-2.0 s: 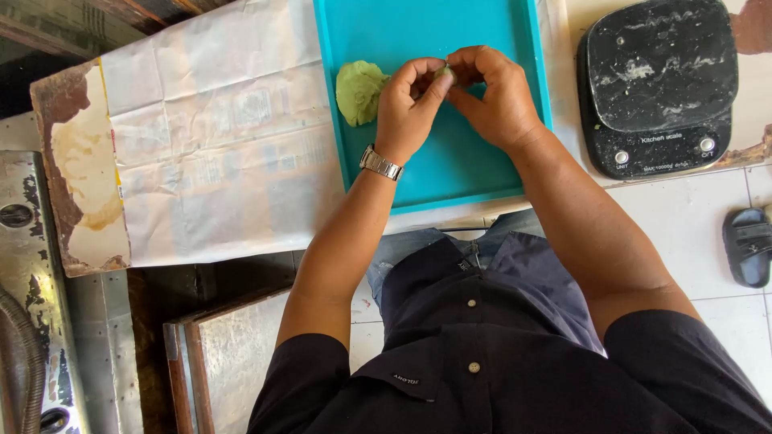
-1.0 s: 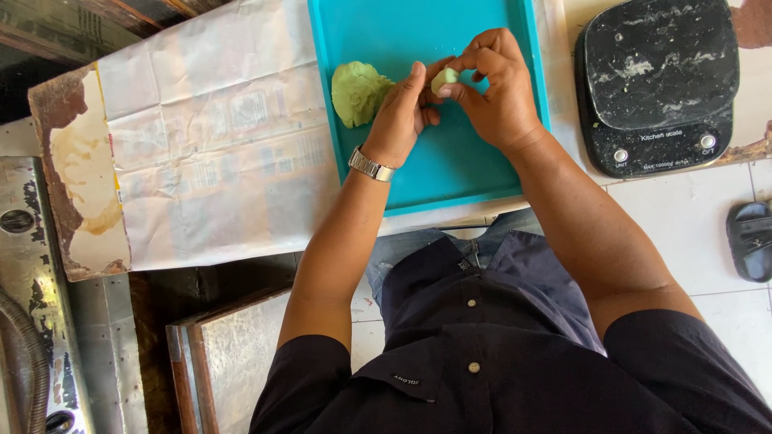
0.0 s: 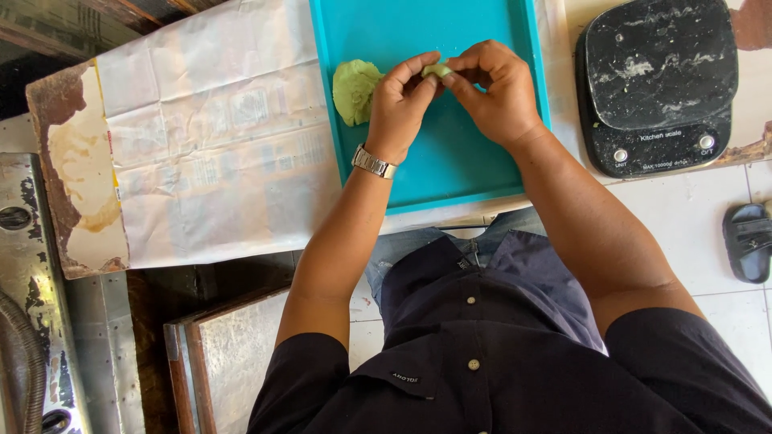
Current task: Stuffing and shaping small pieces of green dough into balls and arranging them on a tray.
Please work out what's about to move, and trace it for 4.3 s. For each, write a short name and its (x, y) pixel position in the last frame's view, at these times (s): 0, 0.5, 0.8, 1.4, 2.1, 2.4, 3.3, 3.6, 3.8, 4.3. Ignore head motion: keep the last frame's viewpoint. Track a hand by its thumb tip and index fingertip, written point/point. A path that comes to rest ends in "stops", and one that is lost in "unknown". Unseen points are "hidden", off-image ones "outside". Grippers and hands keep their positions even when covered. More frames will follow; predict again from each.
small piece of green dough: (437, 71) (447, 76) (445, 82) (451, 83) (449, 71) (449, 64) (445, 71) (449, 71) (443, 81) (443, 71)
left hand: (435, 75)/(439, 54) (447, 81)/(444, 64) (435, 73)/(439, 62) (445, 81)/(450, 59) (438, 76)/(445, 67) (440, 76)/(443, 60) (443, 76)/(446, 75) (438, 75)/(436, 41) (438, 74)/(446, 68) (436, 76)/(444, 58)
right hand: (446, 77)/(447, 68) (441, 88)/(455, 65) (438, 96)/(448, 64) (442, 87)/(454, 78) (450, 75)/(459, 62) (456, 66)/(466, 55) (447, 84)/(458, 51) (452, 76)/(461, 54) (443, 90)/(449, 72) (439, 86)/(459, 59)

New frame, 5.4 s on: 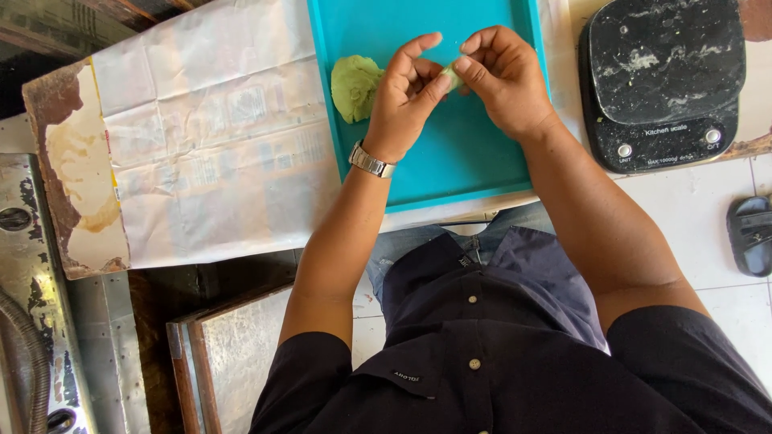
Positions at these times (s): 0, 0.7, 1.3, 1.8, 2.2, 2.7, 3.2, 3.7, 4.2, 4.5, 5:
small piece of green dough: (451, 77) (444, 68) (434, 62) (446, 69) (455, 68) (452, 69) (451, 72) (454, 70) (457, 72) (459, 80) (445, 68)
left hand: (447, 78)/(438, 37) (445, 76)/(441, 53) (427, 63)/(430, 50) (445, 74)/(449, 56) (449, 78)/(452, 56) (452, 87)/(452, 49) (454, 82)/(441, 38) (452, 81)/(442, 54) (456, 84)/(440, 45) (458, 91)/(457, 51) (444, 78)/(437, 77)
right hand: (457, 62)/(465, 54) (445, 88)/(436, 63) (443, 80)/(450, 47) (452, 72)/(454, 62) (460, 66)/(469, 64) (449, 75)/(461, 55) (454, 72)/(452, 60) (462, 57)/(466, 61) (462, 65)/(461, 52) (469, 62)/(473, 66) (449, 78)/(452, 74)

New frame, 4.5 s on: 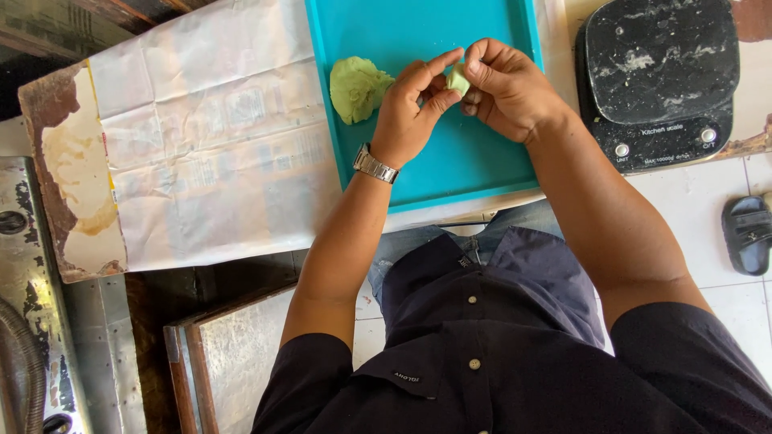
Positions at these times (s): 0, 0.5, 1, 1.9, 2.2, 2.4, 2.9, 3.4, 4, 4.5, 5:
small piece of green dough: (458, 81) (445, 70) (440, 69) (442, 68) (438, 65) (439, 69) (448, 70) (454, 72) (444, 71) (447, 76) (439, 89)
left hand: (457, 92)/(457, 52) (444, 79)/(436, 78) (437, 75)/(439, 54) (447, 78)/(442, 49) (445, 71)/(442, 58) (441, 75)/(439, 48) (442, 75)/(446, 62) (449, 80)/(451, 71) (427, 73)/(443, 54) (442, 76)/(445, 68) (423, 64)/(441, 99)
right hand: (469, 63)/(473, 68) (449, 79)/(452, 75) (454, 81)/(460, 38) (458, 81)/(444, 52) (439, 90)/(447, 54) (448, 77)/(447, 65) (452, 74)/(461, 51) (455, 75)/(462, 64) (449, 82)/(451, 53) (441, 89)/(455, 60) (436, 98)/(439, 71)

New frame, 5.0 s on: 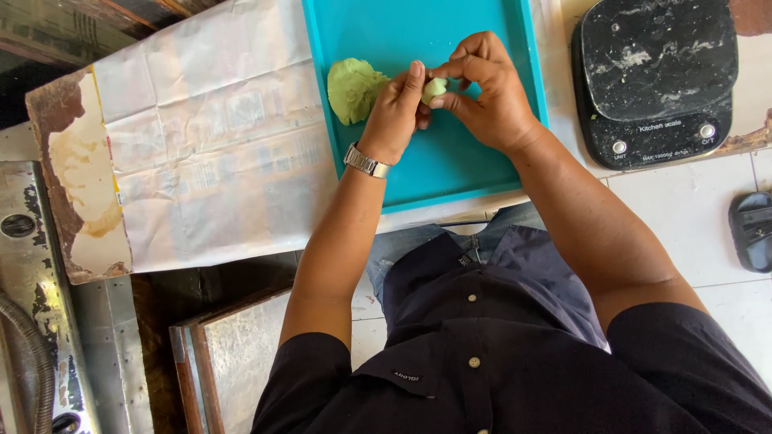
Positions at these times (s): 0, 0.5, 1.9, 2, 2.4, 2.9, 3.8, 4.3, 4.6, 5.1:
small piece of green dough: (434, 89) (444, 70) (442, 86) (442, 88) (437, 75) (440, 75) (442, 79) (436, 79) (438, 83) (447, 70)
left hand: (417, 64)/(437, 99) (431, 75)/(439, 60) (428, 71)/(446, 87) (428, 71)/(441, 98) (420, 65)/(443, 76) (437, 77)/(440, 70) (435, 76)/(440, 66) (423, 69)/(431, 66) (424, 68)/(439, 89) (436, 74)/(441, 66)
right hand: (431, 98)/(434, 71) (447, 77)/(454, 47) (431, 100)/(438, 65) (433, 101)/(440, 70) (431, 111)/(446, 38) (444, 82)/(446, 71) (436, 94)/(450, 64) (439, 94)/(445, 62) (437, 89)/(435, 60) (448, 77)/(455, 59)

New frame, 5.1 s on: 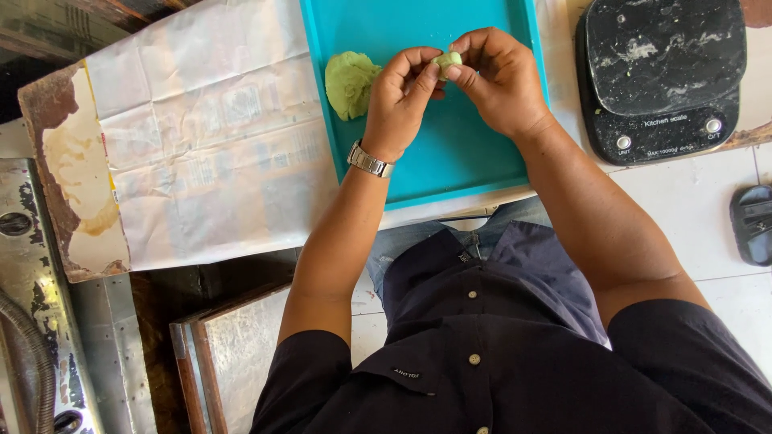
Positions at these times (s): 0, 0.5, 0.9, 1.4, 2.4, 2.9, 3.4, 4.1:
small piece of green dough: (448, 64) (453, 66) (449, 63) (442, 71) (447, 66) (447, 70) (433, 76) (443, 74)
right hand: (448, 70)/(456, 52) (466, 47)/(452, 51) (451, 70)/(458, 48) (460, 62)/(448, 55) (451, 64)/(465, 50) (438, 87)/(454, 40) (430, 91)/(441, 51) (439, 82)/(451, 58)

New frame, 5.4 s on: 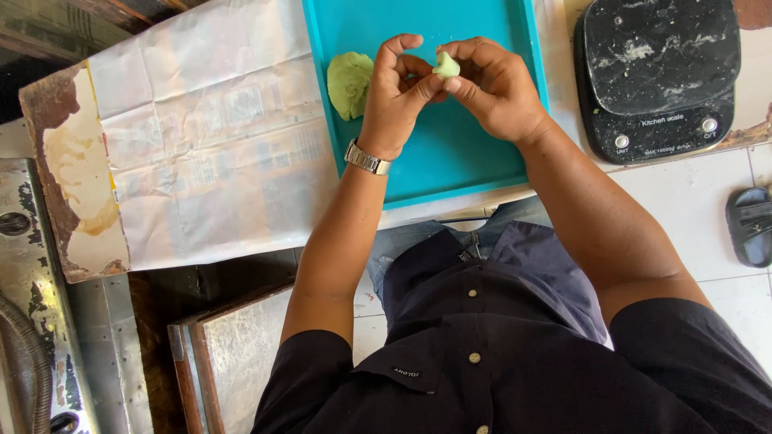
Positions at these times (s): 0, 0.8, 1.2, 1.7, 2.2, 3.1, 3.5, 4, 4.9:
left hand: (441, 77)/(422, 45) (440, 75)/(440, 60) (430, 65)/(428, 58) (450, 86)/(452, 60) (445, 77)/(445, 58) (438, 73)/(444, 67) (441, 75)/(436, 44) (447, 82)/(435, 53) (442, 80)/(442, 61)
right hand: (450, 83)/(444, 52) (447, 78)/(454, 57) (451, 71)/(448, 56) (451, 75)/(455, 56) (452, 70)/(454, 42) (453, 70)/(453, 66) (449, 74)/(460, 43) (464, 57)/(453, 52) (449, 82)/(446, 65)

